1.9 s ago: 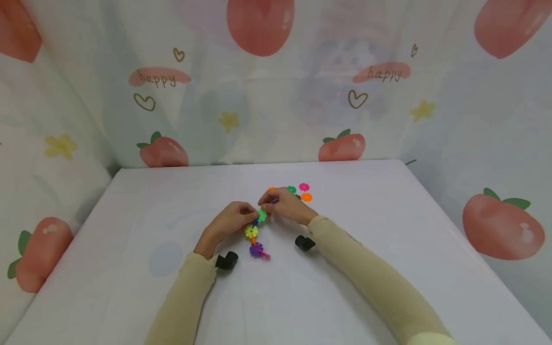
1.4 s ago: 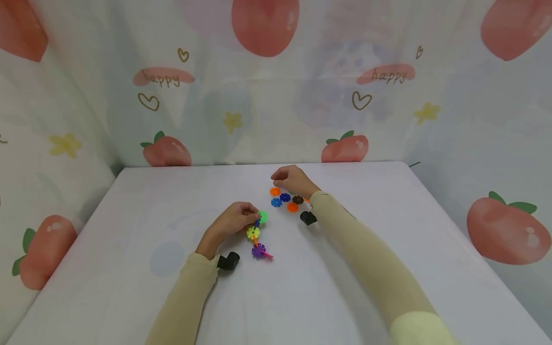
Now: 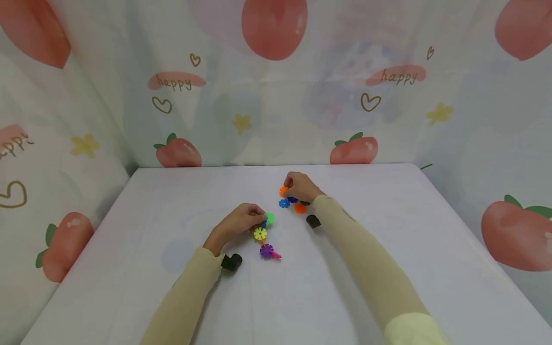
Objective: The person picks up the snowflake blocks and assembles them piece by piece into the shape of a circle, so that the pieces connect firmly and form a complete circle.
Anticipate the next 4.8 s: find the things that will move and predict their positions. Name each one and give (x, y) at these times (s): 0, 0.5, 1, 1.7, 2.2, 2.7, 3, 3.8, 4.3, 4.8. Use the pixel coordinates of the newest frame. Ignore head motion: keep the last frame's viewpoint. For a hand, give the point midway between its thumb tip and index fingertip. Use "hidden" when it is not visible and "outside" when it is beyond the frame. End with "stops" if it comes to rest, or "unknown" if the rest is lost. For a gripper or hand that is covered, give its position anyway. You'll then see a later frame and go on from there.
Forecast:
orange snowflake block: (284, 191) (284, 196) (284, 204) (278, 214) (275, 216) (274, 216) (270, 218) stops
right hand: (294, 191) (293, 198) (293, 207) (288, 218) (285, 218) (282, 219) (288, 205) (295, 201) stops

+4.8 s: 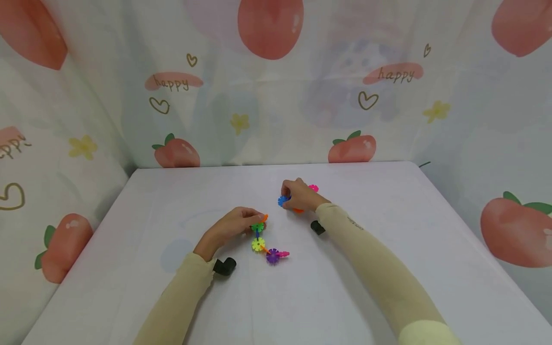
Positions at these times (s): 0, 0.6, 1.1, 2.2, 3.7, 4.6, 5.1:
light blue snowflake block: (283, 200) (279, 205) (273, 209) (268, 219) (263, 218) (260, 211) (266, 209)
dark green snowflake block: (300, 191) (300, 191) (300, 191) (300, 191) (298, 190) (300, 189) (286, 200)
right hand: (293, 202) (290, 200) (284, 205) (278, 214) (307, 189) (308, 190) (295, 202)

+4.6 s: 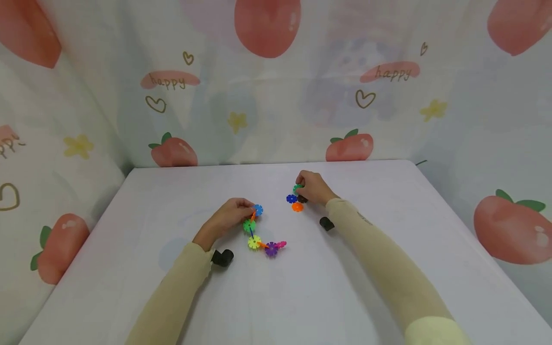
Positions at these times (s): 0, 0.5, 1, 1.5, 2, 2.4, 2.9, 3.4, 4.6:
light blue snowflake block: (258, 210) (264, 208) (265, 209) (263, 210) (262, 210) (263, 213) (256, 217) (252, 217) (249, 218)
dark green snowflake block: (298, 188) (284, 199) (273, 205) (269, 207) (267, 206) (267, 207) (261, 209) stops
right hand: (306, 188) (293, 200) (284, 207) (281, 208) (278, 208) (278, 210) (295, 190) (318, 191) (317, 192)

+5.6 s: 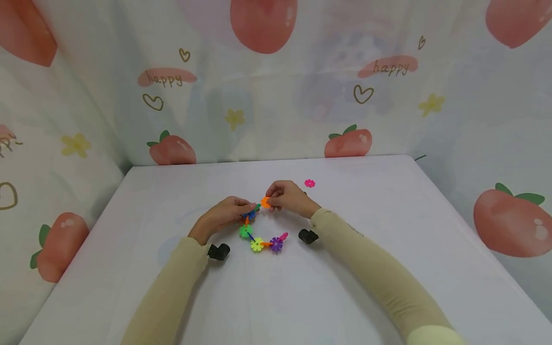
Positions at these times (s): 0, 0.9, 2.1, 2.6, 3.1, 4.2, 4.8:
chain of colorful snowflake blocks: (256, 244) (257, 244) (262, 249) (267, 250) stops
orange snowflake block: (247, 221) (248, 221) (244, 231) (247, 233) stops
light blue snowflake block: (249, 216) (249, 217) (242, 223) stops
dark green snowflake block: (257, 207) (256, 208) hidden (247, 217) stops
orange snowflake block: (266, 202) (263, 202) (252, 209) (251, 209) (255, 210) stops
brown snowflake block: (301, 195) (301, 195) (301, 195) (300, 193) (293, 194) (264, 208) (263, 209)
right hand: (278, 199) (274, 199) (302, 187) (311, 194) (304, 194) (275, 211) (272, 211)

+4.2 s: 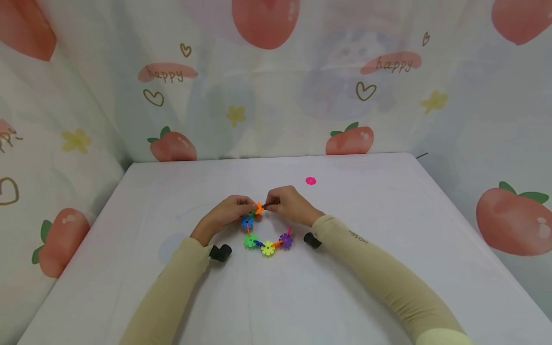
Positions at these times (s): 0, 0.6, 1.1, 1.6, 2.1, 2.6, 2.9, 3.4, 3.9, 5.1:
orange snowflake block: (249, 231) (248, 232) (247, 236) (247, 239) (248, 241) (247, 242) (247, 242) (247, 242) (246, 243) (245, 246)
light blue snowflake block: (248, 222) (246, 224) (243, 228) (240, 232) (241, 235) (242, 235) (241, 235) (241, 236) (240, 236) (239, 240)
dark green snowflake block: (253, 215) (251, 216) (244, 219) (242, 223) (242, 226) (242, 226) (242, 226) (242, 227) stops
orange snowflake block: (258, 209) (257, 210) (248, 210) (245, 214) (246, 219) (246, 220) (246, 219) (246, 220) stops
brown snowflake block: (266, 206) (264, 206) (254, 205) (250, 208) (251, 211) (253, 210) (253, 211) (253, 210) (253, 212) (251, 215)
pink snowflake block: (310, 180) (310, 180) (310, 180) (310, 180) (310, 180) (305, 185) (296, 190) (274, 199) (261, 207) (256, 210)
left hand: (267, 209) (266, 209) (257, 207) (254, 210) (258, 210) (262, 210) (263, 212) stops
right hand: (277, 208) (273, 209) (287, 187) (312, 175) (320, 180) (317, 182) (306, 187) (285, 197) (272, 204) (268, 207)

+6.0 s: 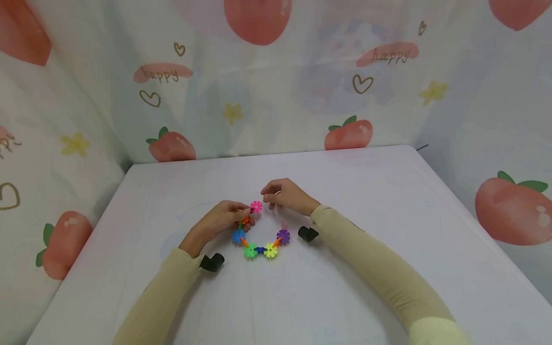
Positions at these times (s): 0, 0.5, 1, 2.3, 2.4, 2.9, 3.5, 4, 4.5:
orange snowflake block: (244, 243) (244, 240) (243, 245) (244, 249) (243, 249) (245, 251) (246, 251) (246, 256) (245, 258)
light blue snowflake block: (238, 237) (237, 234) (235, 240) (235, 244) (235, 244) (237, 247) (237, 248) (237, 253) (236, 258)
dark green snowflake block: (240, 227) (237, 224) (233, 231) (233, 235) (233, 235) (235, 238) (235, 238) (232, 244) (231, 249)
orange snowflake block: (245, 220) (240, 217) (233, 222) (233, 225) (233, 225) (234, 228) (234, 228) (230, 235) (226, 241)
brown snowflake block: (251, 213) (244, 210) (239, 214) (239, 217) (238, 217) (240, 219) (240, 221) (233, 226) (228, 231)
pink snowflake block: (256, 206) (249, 202) (244, 207) (245, 210) (244, 210) (245, 213) (245, 214) (239, 219) (233, 223)
orange snowflake block: (296, 196) (296, 196) (296, 195) (257, 206) (256, 207) (253, 211) (251, 210) (245, 214) (238, 217)
left hand: (263, 212) (256, 207) (252, 210) (253, 210) (253, 210) (254, 212) (256, 208) (254, 212) (247, 217)
right hand: (273, 197) (302, 191) (305, 196) (270, 209) (270, 209) (266, 213) (264, 211) (283, 191) (301, 187)

